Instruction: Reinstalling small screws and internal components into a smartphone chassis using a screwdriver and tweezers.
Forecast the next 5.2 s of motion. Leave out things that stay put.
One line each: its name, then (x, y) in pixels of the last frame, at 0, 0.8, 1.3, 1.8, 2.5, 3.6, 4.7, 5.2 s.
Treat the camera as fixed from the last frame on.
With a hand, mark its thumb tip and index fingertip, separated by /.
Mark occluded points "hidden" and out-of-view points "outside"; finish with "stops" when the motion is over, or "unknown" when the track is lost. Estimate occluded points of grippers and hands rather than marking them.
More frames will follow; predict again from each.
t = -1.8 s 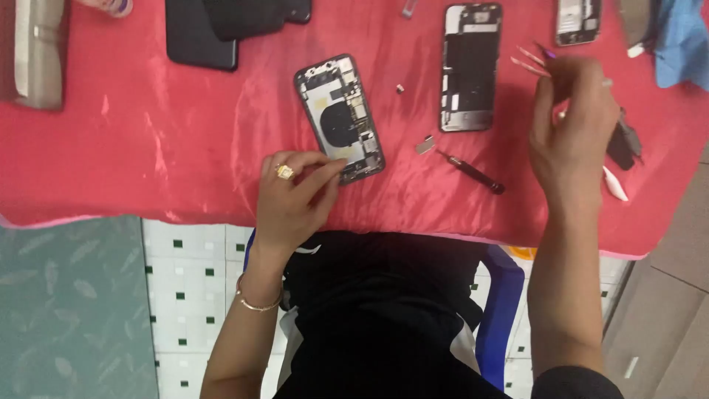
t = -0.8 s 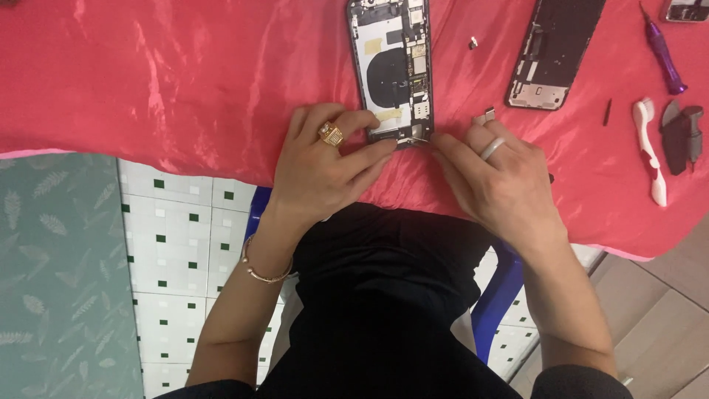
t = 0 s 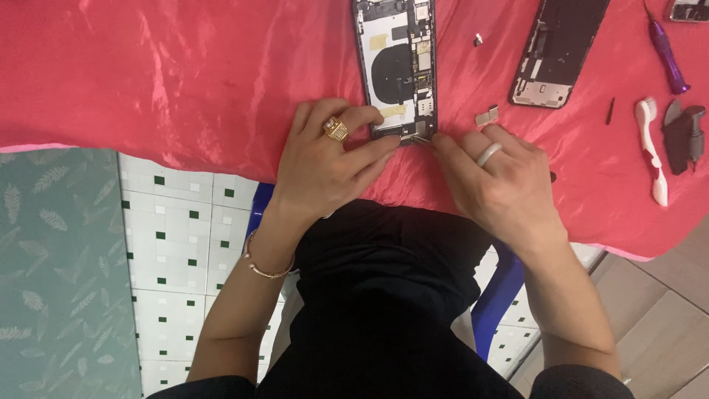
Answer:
metal tweezers: (427, 140) (429, 143) (452, 142) (430, 140) (423, 140) (538, 142) (554, 158) (561, 155)
left hand: (394, 145)/(394, 139) (392, 148)/(392, 142) (394, 142)/(395, 141) (395, 140)/(393, 139) (394, 142)/(394, 137) (401, 140)/(404, 136) (424, 167)/(435, 139) (416, 182)/(433, 146)
right hand: (448, 134)/(444, 141) (452, 141)/(443, 144) (467, 147)/(466, 135) (441, 142)/(443, 135) (436, 138)/(439, 137) (553, 142)/(550, 143) (565, 161)/(562, 156) (573, 162)/(570, 159)

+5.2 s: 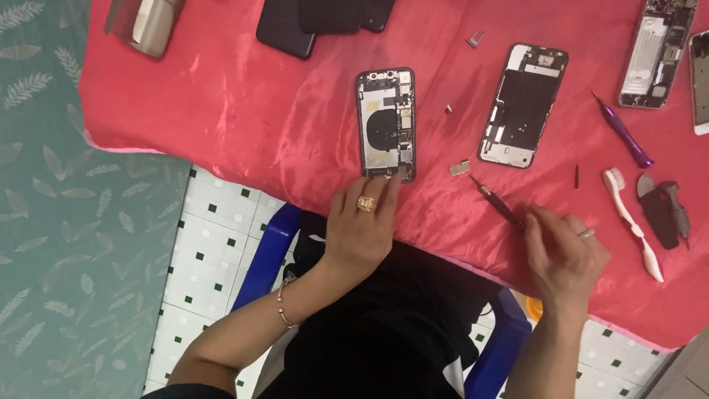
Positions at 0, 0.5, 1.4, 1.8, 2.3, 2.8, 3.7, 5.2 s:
metal tweezers: (525, 205) (530, 203) (520, 189) (523, 190) (535, 159) (532, 138) (541, 132) (527, 141)
left hand: (382, 201)/(397, 174) (347, 182)/(342, 158) (373, 172)/(364, 147) (378, 177)/(371, 149) (381, 175)/(374, 149) (382, 171)/(373, 149) (383, 167)/(375, 147) (378, 165)/(373, 142)
right hand: (536, 212)/(532, 209) (534, 207)/(535, 204) (528, 197)/(526, 193) (525, 196)/(529, 192) (537, 166)/(540, 162) (535, 146)/(536, 144) (545, 140)/(549, 140) (526, 144)/(528, 142)

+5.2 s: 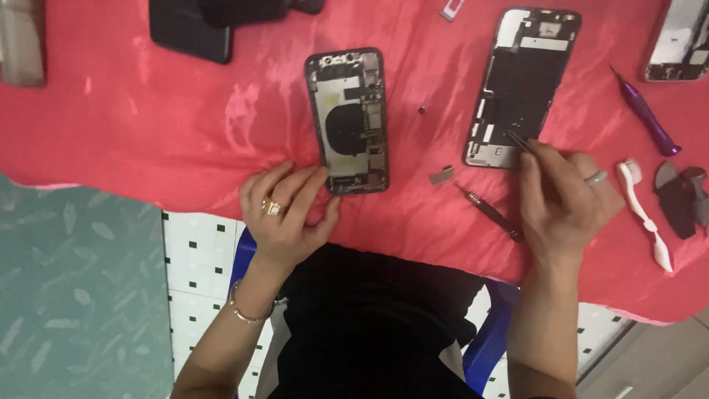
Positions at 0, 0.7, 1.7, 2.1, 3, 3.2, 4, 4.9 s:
metal tweezers: (522, 143) (521, 148) (516, 149) (516, 147) (526, 149) (523, 156) (358, 198) (357, 193)
left hand: (339, 195)/(328, 171) (340, 200)/(328, 177) (337, 198)/(327, 177) (331, 196)/(320, 179) (322, 199)/(311, 181) (318, 199)/(309, 182) (317, 197)/(311, 178) (313, 198)/(311, 176)
right hand: (521, 148)/(524, 145) (521, 157)/(528, 150) (519, 155)/(523, 151) (526, 153)/(525, 150) (531, 160)/(525, 151) (534, 165)/(527, 157) (366, 205)/(368, 200) (362, 197)/(362, 196)

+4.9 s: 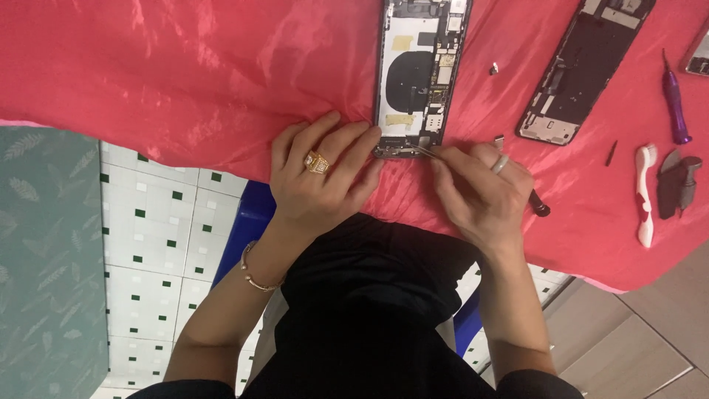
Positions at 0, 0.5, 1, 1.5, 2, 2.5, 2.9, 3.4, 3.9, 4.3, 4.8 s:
metal tweezers: (429, 153) (427, 152) (428, 152) (428, 151) (434, 158) (424, 155) (423, 156) (425, 153) (420, 154) (420, 156) (443, 171)
left hand: (381, 155)/(384, 129) (380, 154)/(384, 130) (382, 157)/(382, 131) (385, 156)/(382, 133) (382, 156)/(383, 133) (382, 156)/(382, 133) (382, 158)/(381, 134) (381, 156)/(381, 133) (378, 157)/(381, 134) (381, 157)/(381, 135) (390, 167)/(397, 150)
right hand: (435, 158)/(434, 157) (433, 157)/(433, 157) (435, 157)/(435, 156) (434, 159)/(438, 158) (439, 166)/(440, 165) (435, 160)/(433, 162) (433, 159)/(435, 163) (434, 159)/(433, 162) (434, 159)/(435, 164) (429, 162)/(431, 164) (443, 173)/(444, 172)

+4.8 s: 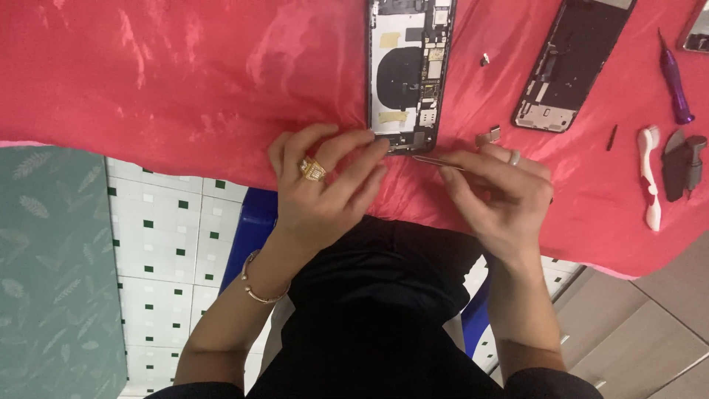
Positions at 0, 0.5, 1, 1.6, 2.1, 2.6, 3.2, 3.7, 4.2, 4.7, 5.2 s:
metal tweezers: (439, 163) (428, 180) (430, 206) (442, 227) (435, 239) (432, 237) (432, 199) (401, 146) (401, 139) (394, 138) (413, 143)
left hand: (385, 162)/(390, 144) (396, 187)/(399, 170) (406, 212)/(417, 206) (408, 229)/(412, 217) (414, 239)/(423, 231) (410, 237)/(423, 228) (387, 200)/(390, 191) (369, 168)/(371, 157) (359, 167)/(364, 156) (354, 165)/(358, 157) (360, 166)/(364, 154)
right hand: (439, 165)/(440, 164) (435, 185)/(435, 178) (428, 213)/(425, 200) (441, 226)/(439, 215) (440, 239)/(437, 235) (437, 236)/(435, 235) (432, 201)/(433, 199) (403, 150)/(398, 145) (408, 147)/(399, 137) (398, 142)/(391, 133) (425, 152)/(422, 137)

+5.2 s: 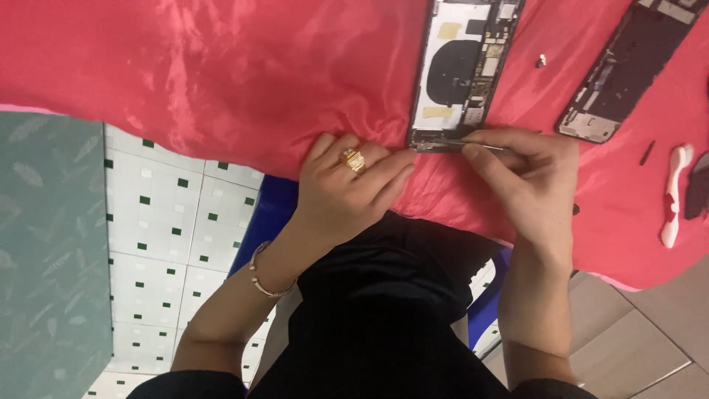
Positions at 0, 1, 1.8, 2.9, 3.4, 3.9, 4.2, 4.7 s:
metal tweezers: (459, 143) (468, 153) (455, 157) (441, 149) (444, 150) (504, 174) (480, 180) (445, 162)
left hand: (412, 164)/(417, 152) (412, 159)/(428, 139) (420, 164)/(425, 149) (418, 156)/(409, 155) (419, 157)/(414, 155) (419, 161)/(423, 153) (422, 160)/(423, 155) (413, 160)/(417, 153)
right hand: (470, 153)/(469, 137) (480, 161)/(479, 151) (461, 165)/(457, 154) (443, 152)/(444, 149) (452, 153)/(447, 151) (505, 177)/(505, 169) (484, 191)/(491, 180) (457, 167)/(457, 167)

